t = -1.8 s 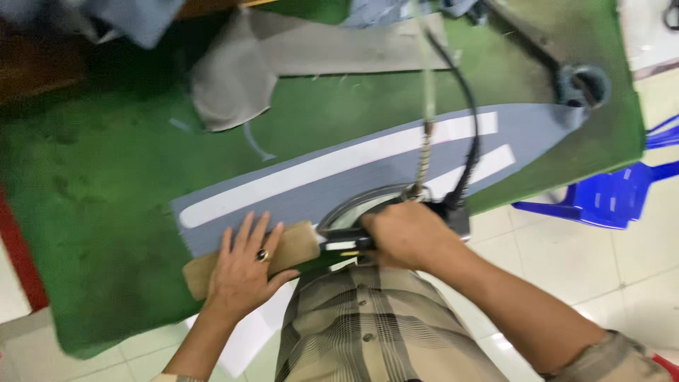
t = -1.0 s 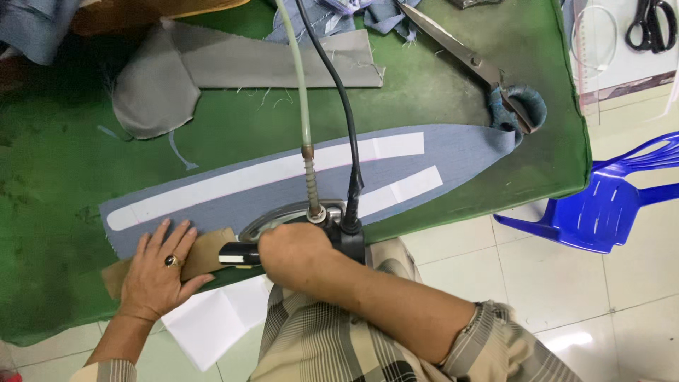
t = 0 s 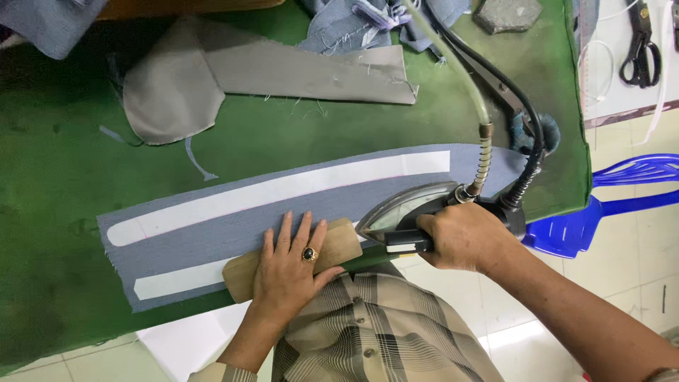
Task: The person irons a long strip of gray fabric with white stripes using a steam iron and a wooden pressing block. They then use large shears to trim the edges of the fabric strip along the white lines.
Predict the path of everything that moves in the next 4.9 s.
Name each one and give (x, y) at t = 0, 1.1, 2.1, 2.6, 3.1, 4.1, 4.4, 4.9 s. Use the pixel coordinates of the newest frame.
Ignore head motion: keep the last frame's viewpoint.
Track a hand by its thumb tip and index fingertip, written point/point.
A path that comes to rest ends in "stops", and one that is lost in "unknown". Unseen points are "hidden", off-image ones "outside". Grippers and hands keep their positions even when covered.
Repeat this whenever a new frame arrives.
steam iron: (435, 218) (480, 213) (495, 214) (493, 210) (469, 194) stops
wooden pressing block: (293, 260) (329, 254) (366, 238) stops
left hand: (344, 269)/(325, 221) (368, 221)/(329, 192) (407, 204)/(369, 178) stops
right hand: (424, 250)/(435, 239) (477, 244)/(474, 230) (489, 232)/(493, 221) (471, 194)/(486, 191) (448, 168)/(467, 169) (450, 173)/(461, 173) stops

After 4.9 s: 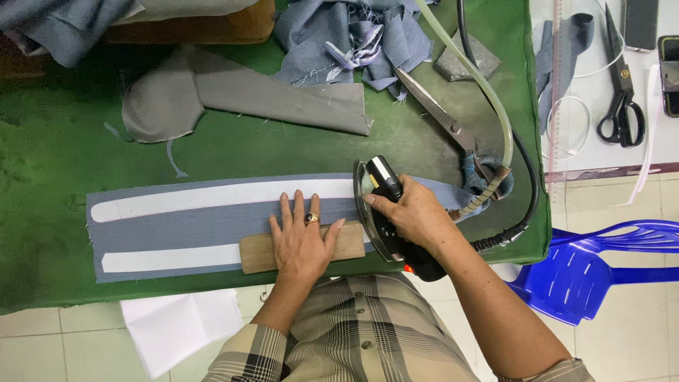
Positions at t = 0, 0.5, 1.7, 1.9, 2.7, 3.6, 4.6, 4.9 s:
steam iron: (393, 216) (393, 216) (381, 242) (364, 250) (363, 244) (438, 253) (403, 203) (402, 199)
wooden pressing block: (302, 247) (303, 247) (226, 263) (219, 263) (235, 257) (333, 240) (313, 248) (314, 246)
left hand: (342, 220)/(314, 197) (342, 219)/(314, 197) (259, 236)/(234, 214) (254, 239)/(230, 214) (280, 271)/(259, 223) (377, 256)/(370, 213) (357, 259)/(350, 216) (358, 259)/(350, 217)
right hand: (368, 196)/(389, 200) (371, 198)/(390, 198) (366, 271)/(360, 252) (345, 275)/(344, 253) (340, 264)/(344, 249) (434, 257)/(446, 246) (391, 184)/(414, 174) (394, 185)/(414, 176)

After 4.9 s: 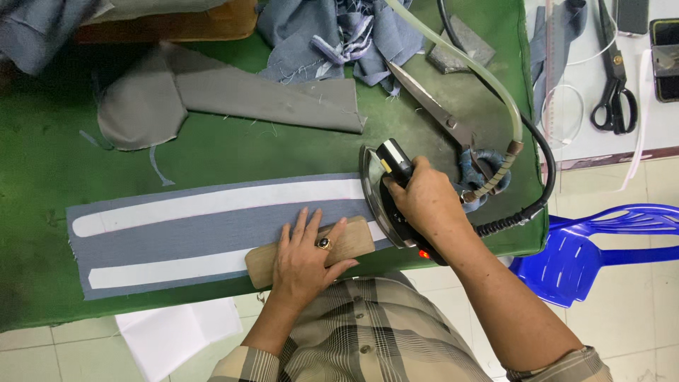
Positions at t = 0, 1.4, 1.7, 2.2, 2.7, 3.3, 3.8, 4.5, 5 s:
steam iron: (399, 199) (404, 202) (404, 203) (404, 203) (405, 202) (407, 204) (412, 208) (445, 280) (436, 280)
wooden pressing block: (310, 253) (310, 253) (311, 253) (311, 253) (311, 253) (311, 253) (306, 208) (371, 184) (300, 199)
left hand: (356, 263)/(345, 220) (355, 263)/(345, 219) (355, 263)/(345, 219) (355, 262)/(345, 219) (355, 262)/(345, 218) (347, 268)/(344, 232) (335, 223)/(342, 195) (397, 202)/(409, 174) (331, 209)/(331, 176)
right hand: (390, 186)/(410, 175) (390, 185)/(408, 177) (392, 184)/(410, 175) (389, 184)/(410, 176) (389, 184)/(408, 177) (384, 183)/(408, 178) (386, 175)/(410, 179) (423, 262)/(449, 267) (403, 271)/(428, 254)

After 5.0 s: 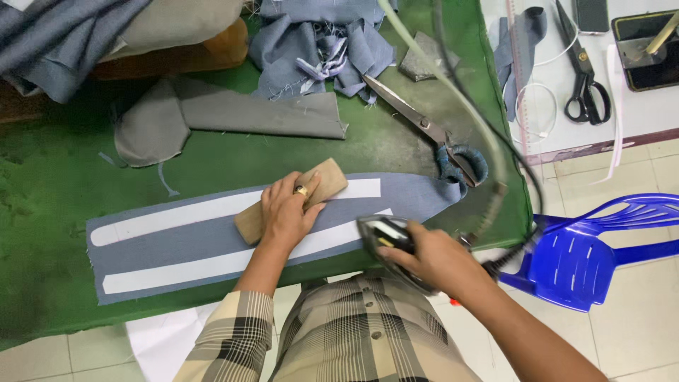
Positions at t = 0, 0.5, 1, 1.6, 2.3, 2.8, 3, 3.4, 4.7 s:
steam iron: (405, 253) (378, 235) (416, 253) (441, 27) (421, 18) (426, 43) stops
wooden pressing block: (291, 201) (261, 213) (260, 214) (355, 238) (317, 251) (333, 228) (288, 251) (233, 262) (298, 143)
left hand: (320, 209)/(319, 179) (293, 214)/(285, 185) (291, 217)/(288, 190) (387, 245)/(396, 220) (341, 254)/(347, 227) (277, 258)/(233, 246) (218, 280)/(187, 273) (181, 296)/(143, 293) (300, 250)/(278, 231)
right hand: (381, 253)/(407, 240) (353, 228)/(373, 219) (393, 230)/(420, 237) outside outside (349, 262)/(316, 230) (296, 279)/(268, 262) (231, 290)/(200, 275) (451, 192)/(450, 155)

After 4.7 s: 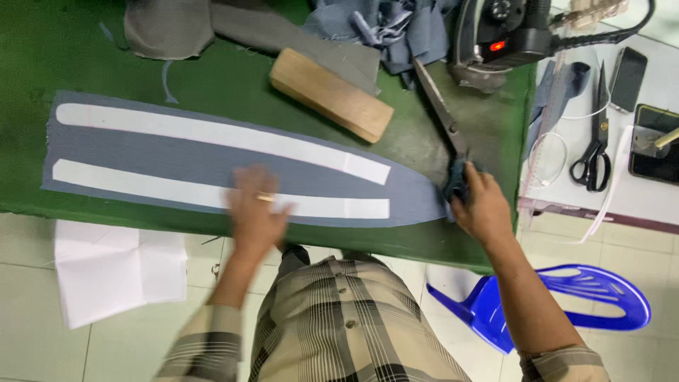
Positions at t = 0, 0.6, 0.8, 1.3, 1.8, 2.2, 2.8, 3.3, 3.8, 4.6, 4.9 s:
large shears with blue wrapped handles: (452, 136) (491, 198) (483, 268) (414, 297) (414, 288) (479, 269) (477, 195) (464, 193) (429, 194) (391, 195) (382, 196)
left hand: (292, 204)/(276, 178) (401, 244)/(390, 253) (382, 241)/(382, 211) (387, 230)/(390, 211) (394, 238)/(392, 209) (389, 238)/(387, 223) (397, 220)/(330, 212) (399, 220)/(329, 214) (398, 220)/(328, 213) (294, 209)/(232, 209) (277, 213)/(205, 201)
right hand: (454, 201)/(468, 165) (500, 239)/(504, 221) (494, 318)/(490, 315) (406, 345)/(406, 340) (408, 332)/(406, 324) (505, 315)/(497, 281) (519, 210)/(501, 195) (508, 209)/(491, 200) (475, 208)/(464, 200) (428, 217)/(427, 210) (421, 212)/(418, 207)

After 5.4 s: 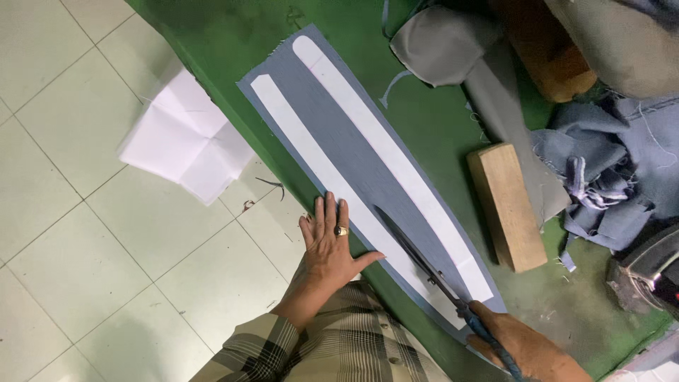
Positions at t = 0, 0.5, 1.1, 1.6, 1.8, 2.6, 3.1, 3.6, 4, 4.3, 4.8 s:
large shears with blue wrapped handles: (446, 289) (397, 236) (342, 169) (286, 113) (262, 93) (196, 36) (331, 129) outside outside stops
blue-gray fabric strip with white stripes: (387, 191) (387, 191) (387, 191) (387, 191) (387, 191) (387, 191) (387, 191) (373, 190) (372, 185) (391, 188) (448, 88)
left hand: (383, 255)/(341, 200) (375, 245)/(335, 193) (320, 171)/(282, 117) (317, 166)/(280, 117) (315, 165)/(280, 116) (317, 168)/(280, 119) (313, 149)/(287, 118) (388, 148)/(404, 148) (368, 134)/(374, 123) (357, 109)/(365, 100) outside
right hand: (466, 334)/(464, 328) (437, 303)/(441, 299) (408, 269)/(409, 257) (386, 244)/(383, 235) (370, 235)/(377, 226) (341, 199)/(348, 192) (378, 236)/(387, 214) outside (531, 377)/(537, 363) (482, 314)/(499, 316) (569, 235)/(621, 215)

